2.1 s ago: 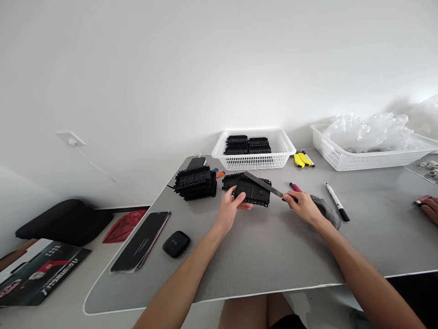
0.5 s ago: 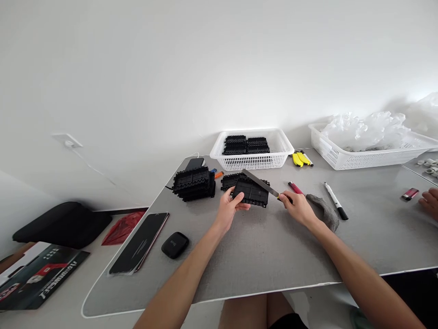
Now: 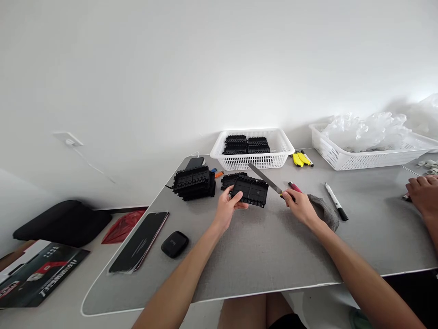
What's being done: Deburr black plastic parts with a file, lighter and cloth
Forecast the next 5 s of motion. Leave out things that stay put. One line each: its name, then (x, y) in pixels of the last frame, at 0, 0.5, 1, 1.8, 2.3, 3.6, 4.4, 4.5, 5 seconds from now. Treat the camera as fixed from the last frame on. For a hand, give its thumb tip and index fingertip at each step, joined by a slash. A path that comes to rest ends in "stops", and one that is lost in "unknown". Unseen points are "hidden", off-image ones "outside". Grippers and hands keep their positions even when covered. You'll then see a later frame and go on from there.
black plastic part: (250, 191) (252, 193) (253, 193) (250, 193) (251, 192) (257, 205) (264, 204) (265, 200) (256, 197)
metal file with black and yellow handle: (276, 188) (269, 193) (269, 193) (272, 191) (276, 189) (272, 188) (286, 180) (291, 179) (272, 188)
left hand: (245, 192)/(241, 189) (248, 194)/(243, 188) (248, 194)/(243, 187) (246, 193)/(242, 187) (246, 193)/(241, 188) (249, 196)/(250, 197) (254, 200)/(257, 196) (257, 203)/(255, 192) (245, 193)/(245, 187)
right hand: (282, 194)/(284, 203) (279, 197)/(284, 208) (278, 198)/(282, 208) (281, 195)/(285, 206) (283, 193)/(287, 205) (278, 195)/(281, 204) (279, 196)/(285, 196) (280, 193)/(288, 193) (272, 203)/(275, 204)

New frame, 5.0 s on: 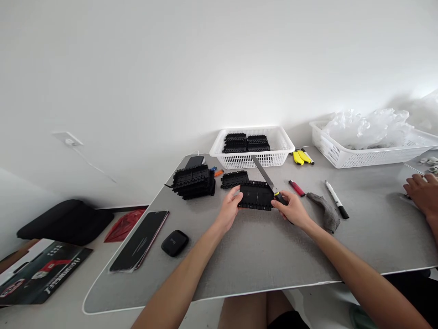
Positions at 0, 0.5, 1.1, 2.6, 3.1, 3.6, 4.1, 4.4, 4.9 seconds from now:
right hand: (272, 202)/(275, 203) (274, 197)/(278, 207) (278, 198)/(278, 202) (277, 199)/(278, 201) (280, 196)/(280, 200) stops

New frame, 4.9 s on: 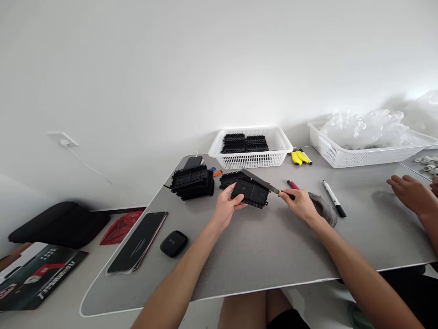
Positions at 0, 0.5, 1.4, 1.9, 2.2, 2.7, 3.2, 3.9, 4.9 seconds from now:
black plastic part: (250, 192) (250, 192) (253, 196) (263, 196) (264, 193) (265, 193) (263, 195) (237, 177) (233, 176)
metal file with black and yellow handle: (272, 189) (274, 189) (274, 184) (277, 182) (282, 179) (284, 179) (284, 178) (264, 197) (269, 196)
left hand: (245, 195)/(241, 183) (244, 195)/(240, 184) (245, 192)/(241, 185) (250, 202)/(256, 200) (250, 203)/(260, 206) (251, 209)/(266, 204) (262, 207)/(260, 191) (237, 189)/(234, 181) (234, 188)/(230, 179)
right hand: (280, 194)/(281, 199) (281, 194)/(282, 201) (277, 193)/(277, 200) (279, 189)/(276, 196) (276, 198)/(280, 192) (276, 197)/(282, 193) (275, 197)/(281, 193) (272, 200)/(279, 212) (277, 198)/(282, 209)

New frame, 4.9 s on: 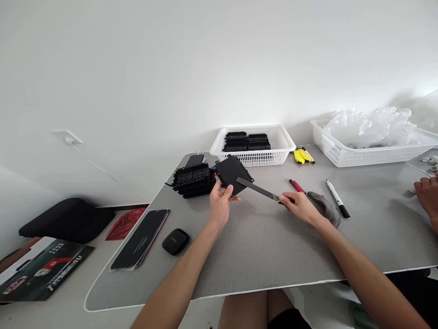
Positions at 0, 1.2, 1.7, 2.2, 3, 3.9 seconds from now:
black plastic part: (234, 175) (245, 186) (237, 180) (248, 184) (251, 184) (250, 189)
metal file with black and yellow handle: (270, 195) (272, 190) (289, 174) (319, 179) (325, 191) (323, 197)
left hand: (235, 186)/(231, 177) (241, 188)/(240, 185) (234, 185)/(232, 180) (244, 194)/(244, 185) (245, 194)/(246, 185) (238, 196)/(249, 196)
right hand: (278, 197)/(283, 208) (281, 193)/(289, 206) (295, 181)/(294, 193) (319, 188)/(323, 189) (324, 195)/(327, 200) (325, 206)/(327, 200)

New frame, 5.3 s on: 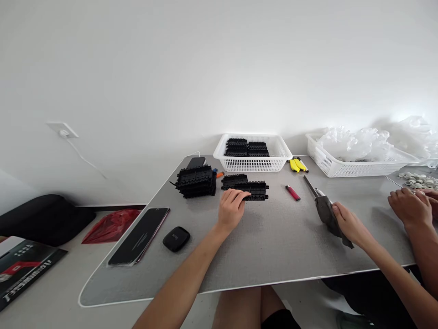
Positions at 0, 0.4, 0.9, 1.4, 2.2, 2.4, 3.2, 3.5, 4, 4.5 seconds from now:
black plastic part: (250, 191) (251, 192) (254, 197) (259, 191) (254, 200) (256, 202) (242, 193) (244, 194) (251, 203) (252, 205)
gray cloth: (330, 218) (328, 203) (278, 210) (280, 206) (278, 190) (275, 185) (273, 189) (268, 193) (271, 187) (264, 194)
left hand: (242, 198)/(251, 195) (243, 198)/(251, 196) (247, 201)/(255, 204) (254, 203)/(252, 189) (248, 197)/(248, 191) (251, 199)/(251, 191) (238, 193)/(237, 186) (236, 188)/(245, 188) (245, 193)/(256, 194) (249, 193)/(258, 195)
right hand: (333, 207)/(336, 217) (332, 191)/(331, 201) (270, 189)/(266, 193) (276, 188)/(273, 194) (278, 194)/(271, 183) (274, 199)/(266, 187) (270, 205)/(262, 194) (267, 209)/(257, 198) (272, 202)/(263, 190) (262, 212)/(253, 199)

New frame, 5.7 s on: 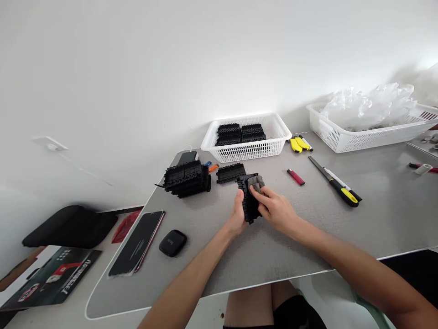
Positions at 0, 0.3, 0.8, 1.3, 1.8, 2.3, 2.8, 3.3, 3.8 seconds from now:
black plastic part: (249, 196) (241, 189) (247, 192) (248, 193) (248, 194) (253, 196) (251, 196) (245, 191) (253, 200)
gray cloth: (257, 183) (249, 196) (264, 182) (266, 177) (259, 185) (266, 187) (253, 187) (247, 200) (256, 180)
left hand: (241, 188)/(259, 187) (228, 183)/(249, 183) (233, 185)/(254, 182) unknown
right hand: (261, 202)/(249, 188) (258, 212)/(244, 203) (269, 195)/(257, 182) (270, 191)/(261, 174) (262, 202)/(252, 188) (268, 195)/(257, 178) (259, 205)/(246, 191) (258, 216)/(242, 214) (264, 196)/(252, 179)

